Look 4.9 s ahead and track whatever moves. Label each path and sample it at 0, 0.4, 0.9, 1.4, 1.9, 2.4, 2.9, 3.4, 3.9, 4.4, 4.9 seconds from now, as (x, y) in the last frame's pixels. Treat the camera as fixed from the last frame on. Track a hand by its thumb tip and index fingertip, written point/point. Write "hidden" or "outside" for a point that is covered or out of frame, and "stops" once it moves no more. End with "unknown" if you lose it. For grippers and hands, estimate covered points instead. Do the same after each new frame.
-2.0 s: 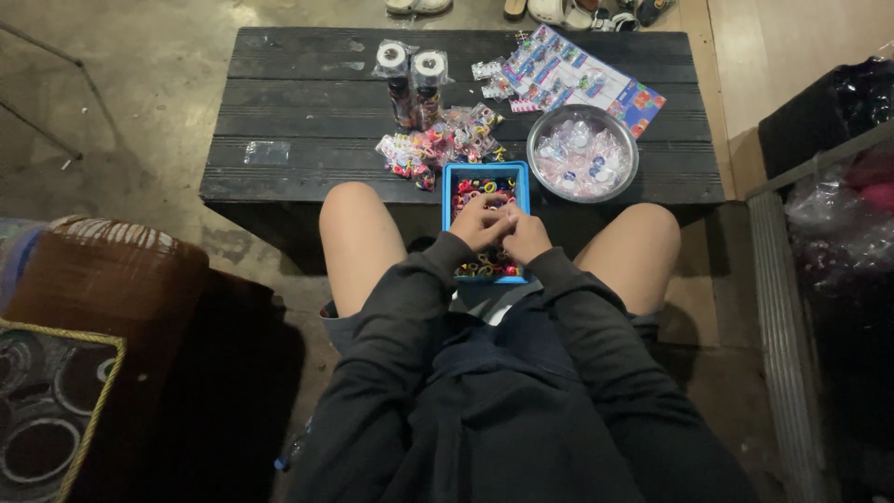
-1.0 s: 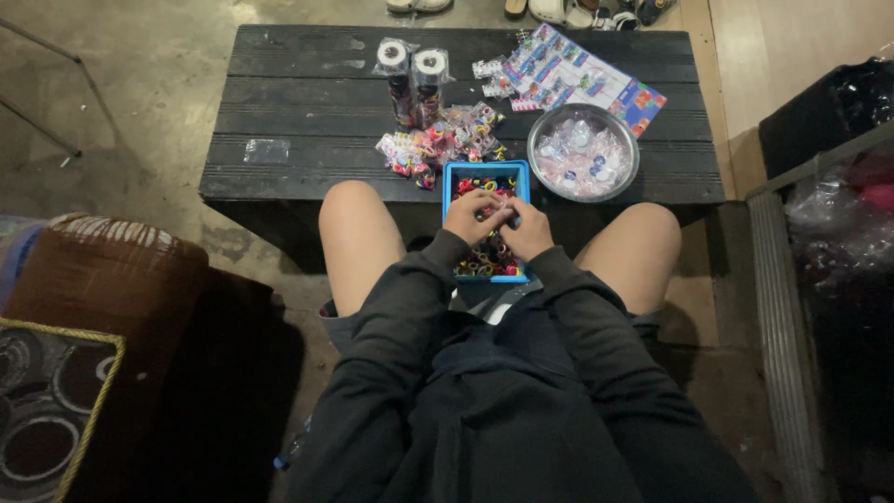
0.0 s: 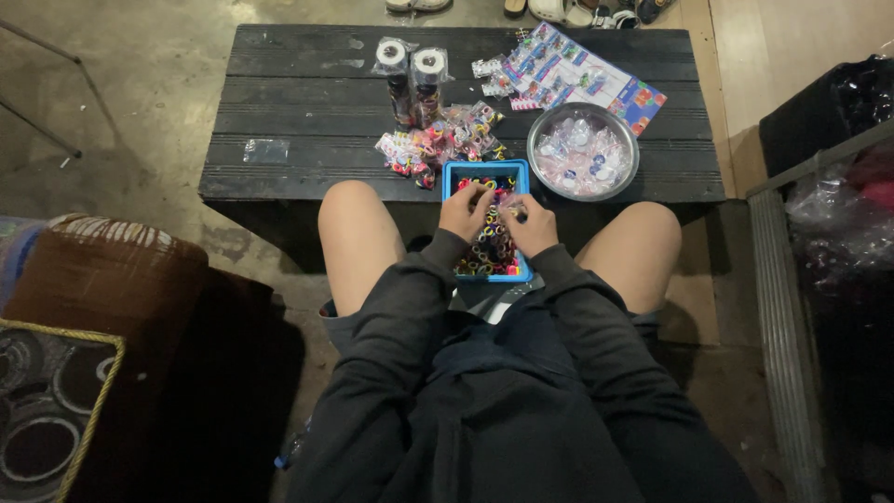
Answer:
small bunch of colorful hair ties: hidden hidden hidden (491, 224) (479, 207) (485, 209) (488, 209) hidden hidden hidden hidden
left hand: (495, 195)/(493, 194) (488, 244)/(491, 246) (487, 247)/(488, 250) (498, 233)/(494, 228) (491, 209)/(486, 204) (502, 209)/(500, 204) (501, 206)/(496, 205) (505, 210)/(505, 215) (509, 215)/(506, 214) (507, 216)/(500, 215) (501, 212)/(501, 215)
right hand: (500, 211)/(509, 203) (498, 208)/(508, 208) (495, 212)/(507, 208) (503, 214)/(513, 210) (504, 218)/(518, 211) (496, 226)/(503, 210) (500, 227)/(504, 213) (503, 228)/(504, 212) (507, 229)/(506, 212) (502, 227)/(504, 211) (496, 226)/(503, 205)

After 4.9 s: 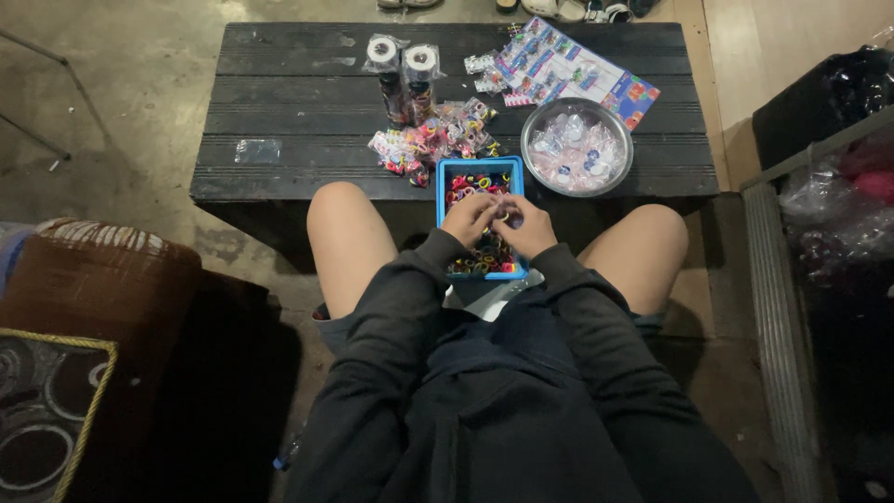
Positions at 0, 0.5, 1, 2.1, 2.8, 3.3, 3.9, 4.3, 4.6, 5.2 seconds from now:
left hand: (496, 209)/(496, 212) (497, 212)/(496, 216) (503, 216)/(498, 212) (495, 203)/(493, 199) (498, 207)/(488, 185) (499, 198)/(492, 194) (496, 196)/(501, 195) (497, 196)/(501, 193) (491, 195)/(494, 192) (484, 192)/(486, 189)
right hand: (491, 224)/(497, 202) (497, 225)/(496, 202) (499, 221)/(498, 206) (498, 226)/(498, 201) (505, 198)/(509, 197) (517, 195)/(522, 194) (506, 202)/(513, 193) (508, 196)/(513, 196) (507, 197)/(510, 192) (502, 200)/(503, 198)

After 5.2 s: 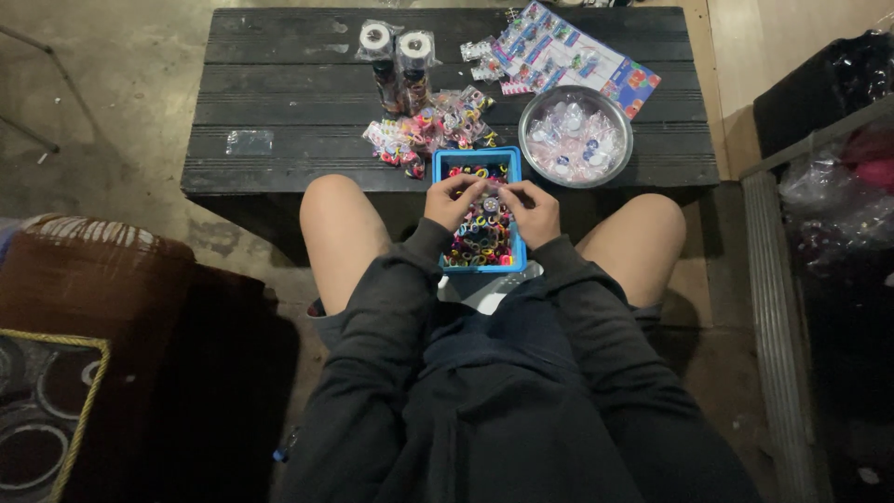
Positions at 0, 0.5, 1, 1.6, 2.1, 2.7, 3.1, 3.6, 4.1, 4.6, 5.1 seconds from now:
small clear plastic bag: (490, 200) (491, 188) (490, 178) (431, 114) (429, 125) hidden hidden hidden hidden hidden hidden
left hand: (481, 184)/(483, 181) (472, 176)/(470, 171) (492, 179)/(488, 160) (436, 119)/(428, 114) (430, 125)/(418, 123) (492, 124)/(488, 116) (554, 155)/(561, 142) (560, 172)/(564, 166) (557, 165)/(559, 152) (563, 165)/(563, 155) (551, 163)/(556, 154)
right hand: (500, 192)/(500, 190) (512, 185)/(511, 185) (505, 179)/(509, 172) (501, 152)/(507, 143) (454, 143)/(456, 132) (532, 139)/(535, 129) (570, 160)/(571, 153) stops

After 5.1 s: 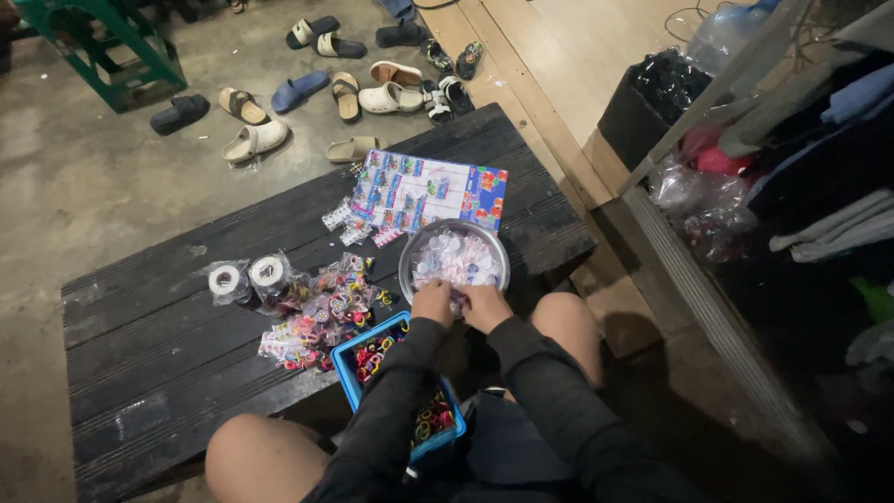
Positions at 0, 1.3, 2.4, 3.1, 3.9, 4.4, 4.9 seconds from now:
small clear plastic bag: (455, 298) (454, 294) (426, 351) (407, 452) (400, 455) (410, 449) (410, 459)
left hand: (446, 302)/(448, 290) (445, 283)/(446, 278) (421, 345)/(415, 343) (396, 447)/(389, 441) (402, 450)/(400, 450) (409, 447)/(399, 439) (423, 461)/(407, 428)
right hand: (463, 304)/(460, 295) (463, 306)/(460, 291) (433, 364)/(428, 338) (410, 461)/(410, 447) (406, 464)/(402, 454) (419, 442)/(413, 447) (417, 454)/(409, 455)

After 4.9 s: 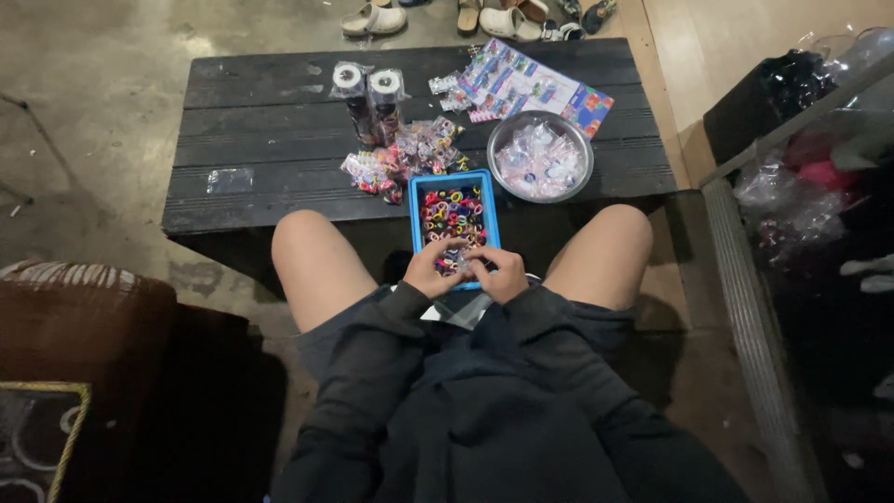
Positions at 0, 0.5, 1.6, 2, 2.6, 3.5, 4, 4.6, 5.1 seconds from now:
left hand: (469, 274)/(467, 240) (468, 269)/(469, 245) (461, 252)/(458, 242) (455, 250)/(456, 240) (472, 270)/(465, 228) (476, 267)/(472, 242) (469, 261)/(470, 239) stops
right hand: (470, 260)/(464, 256) (462, 265)/(465, 257) (476, 247)/(481, 248) (469, 249)/(476, 248) (467, 252)/(470, 248) stops

